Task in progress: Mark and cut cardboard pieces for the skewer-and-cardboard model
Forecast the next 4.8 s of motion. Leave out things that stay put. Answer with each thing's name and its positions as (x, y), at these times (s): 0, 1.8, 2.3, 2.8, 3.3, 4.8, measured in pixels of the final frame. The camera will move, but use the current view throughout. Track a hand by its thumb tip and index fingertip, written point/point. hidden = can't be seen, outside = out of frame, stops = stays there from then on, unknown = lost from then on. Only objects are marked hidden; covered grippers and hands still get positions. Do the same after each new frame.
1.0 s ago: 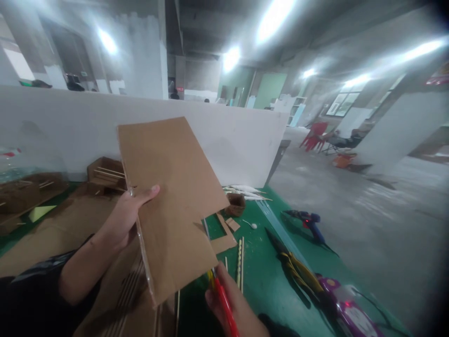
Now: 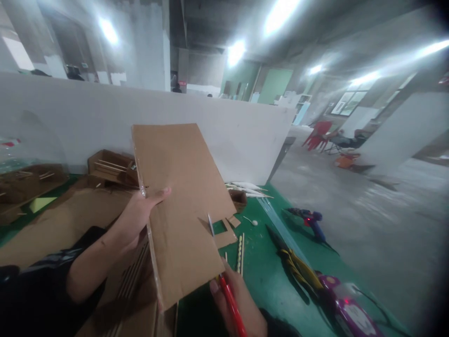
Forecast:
left hand: (175, 189)/(173, 182) (182, 194)/(177, 182) (181, 194)/(176, 183) (183, 198)/(177, 186) (183, 198)/(181, 192) (185, 196)/(178, 182)
right hand: (206, 281)/(203, 262) (209, 278)/(203, 261) (209, 277)/(203, 267) (209, 276)/(203, 265) (211, 271)/(203, 271) (207, 279)/(219, 290)

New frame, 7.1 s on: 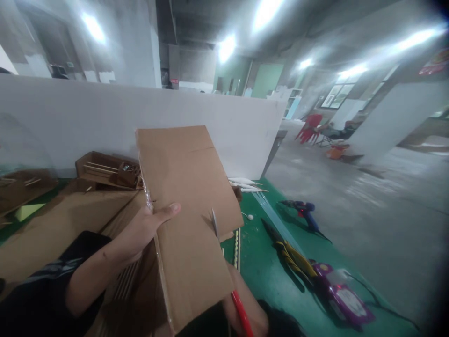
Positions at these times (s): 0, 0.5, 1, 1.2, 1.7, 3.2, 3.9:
left hand: (182, 202)/(182, 195) (182, 204)/(184, 197) (184, 205)/(184, 198) (185, 205)/(185, 197) (184, 205)/(186, 197) (189, 209)/(188, 202) (187, 208)/(185, 197)

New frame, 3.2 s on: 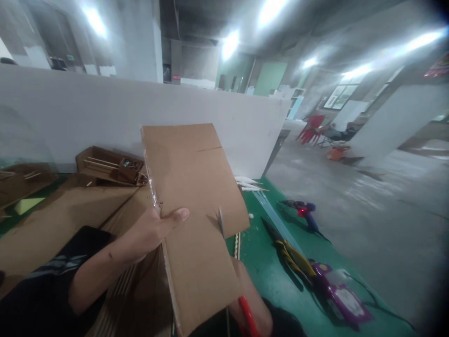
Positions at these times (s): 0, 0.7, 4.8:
large notched brown cardboard sheet: (195, 221) (193, 219) (202, 230)
red-handled scissors: hidden (237, 283) (242, 293)
left hand: (191, 206)/(190, 199) (189, 205)/(187, 194) (198, 215)/(195, 204)

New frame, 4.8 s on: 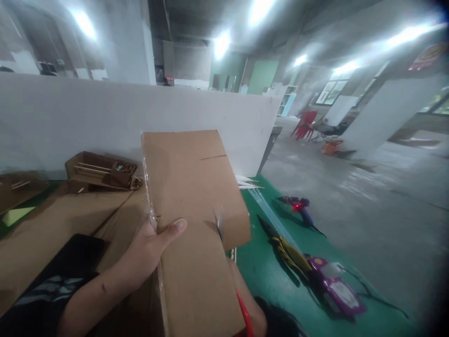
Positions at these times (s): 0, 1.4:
right hand: (200, 252)/(198, 246) (206, 259)/(204, 255)

